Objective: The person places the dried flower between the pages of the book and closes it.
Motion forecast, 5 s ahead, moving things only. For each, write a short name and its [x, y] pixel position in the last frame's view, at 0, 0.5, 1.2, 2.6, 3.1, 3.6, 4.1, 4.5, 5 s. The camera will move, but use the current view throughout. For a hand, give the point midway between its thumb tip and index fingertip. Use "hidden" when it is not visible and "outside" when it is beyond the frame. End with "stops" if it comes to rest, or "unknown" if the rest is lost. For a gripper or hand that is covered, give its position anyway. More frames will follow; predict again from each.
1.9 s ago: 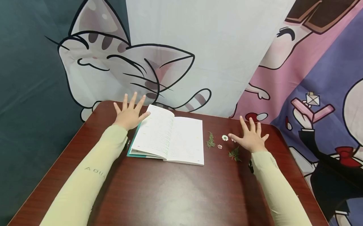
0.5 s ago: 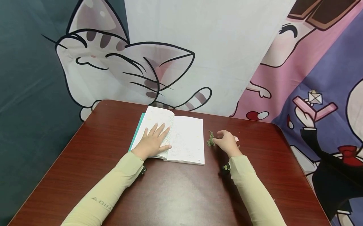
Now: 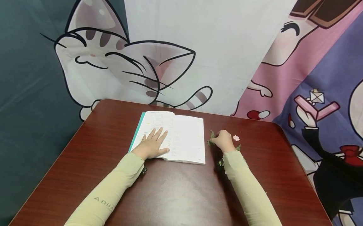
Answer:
narrow green fern sprig: [212, 139] [209, 138] [208, 137] [185, 132] [179, 134] stops
right hand: [212, 142] [212, 141] [211, 138] [186, 134] [179, 134] [177, 135] [178, 134] [182, 133] [198, 133]

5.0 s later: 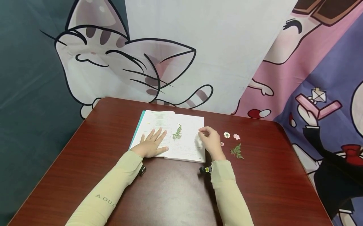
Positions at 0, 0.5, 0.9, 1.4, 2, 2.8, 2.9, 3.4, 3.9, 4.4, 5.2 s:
right hand: [199, 132] [203, 139] [201, 140] [203, 139] [202, 139] [194, 146] [193, 149] [193, 151] [191, 150] [203, 136] [183, 133]

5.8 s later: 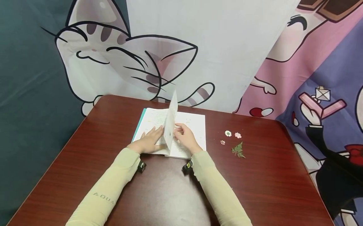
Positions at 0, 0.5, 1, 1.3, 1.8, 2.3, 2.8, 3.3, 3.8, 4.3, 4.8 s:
left hand: [165, 137] [146, 122] [153, 117] [163, 123] [167, 134] unknown
right hand: [174, 128] [171, 129] [170, 129] [170, 129] [171, 129] [174, 130] [194, 130] [217, 134] [223, 142] [223, 143] [223, 145]

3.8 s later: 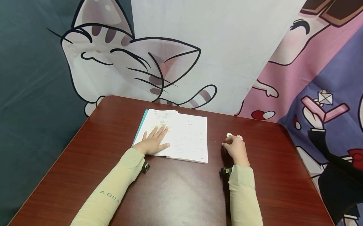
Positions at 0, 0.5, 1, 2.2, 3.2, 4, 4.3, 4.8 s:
small dark pink dried flower: [223, 144] [223, 144] [222, 144] [210, 138] [188, 131] [179, 129] stops
right hand: [225, 144] [224, 145] [224, 147] [213, 139] [189, 132] [180, 130] stops

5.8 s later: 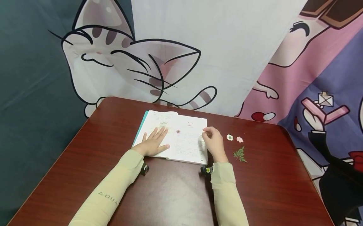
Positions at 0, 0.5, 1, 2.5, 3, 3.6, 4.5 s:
right hand: [203, 132] [207, 138] [206, 139] [206, 130] [189, 130] [180, 129] [173, 131]

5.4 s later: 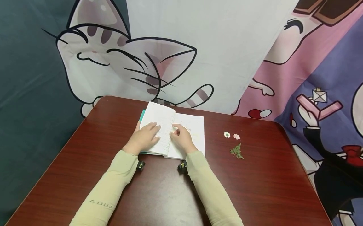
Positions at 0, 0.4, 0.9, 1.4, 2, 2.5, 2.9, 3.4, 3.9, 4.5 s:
right hand: [171, 129] [171, 130] [172, 131] [184, 130] [214, 130] [228, 131] [227, 133] [226, 134] [228, 135] [228, 136]

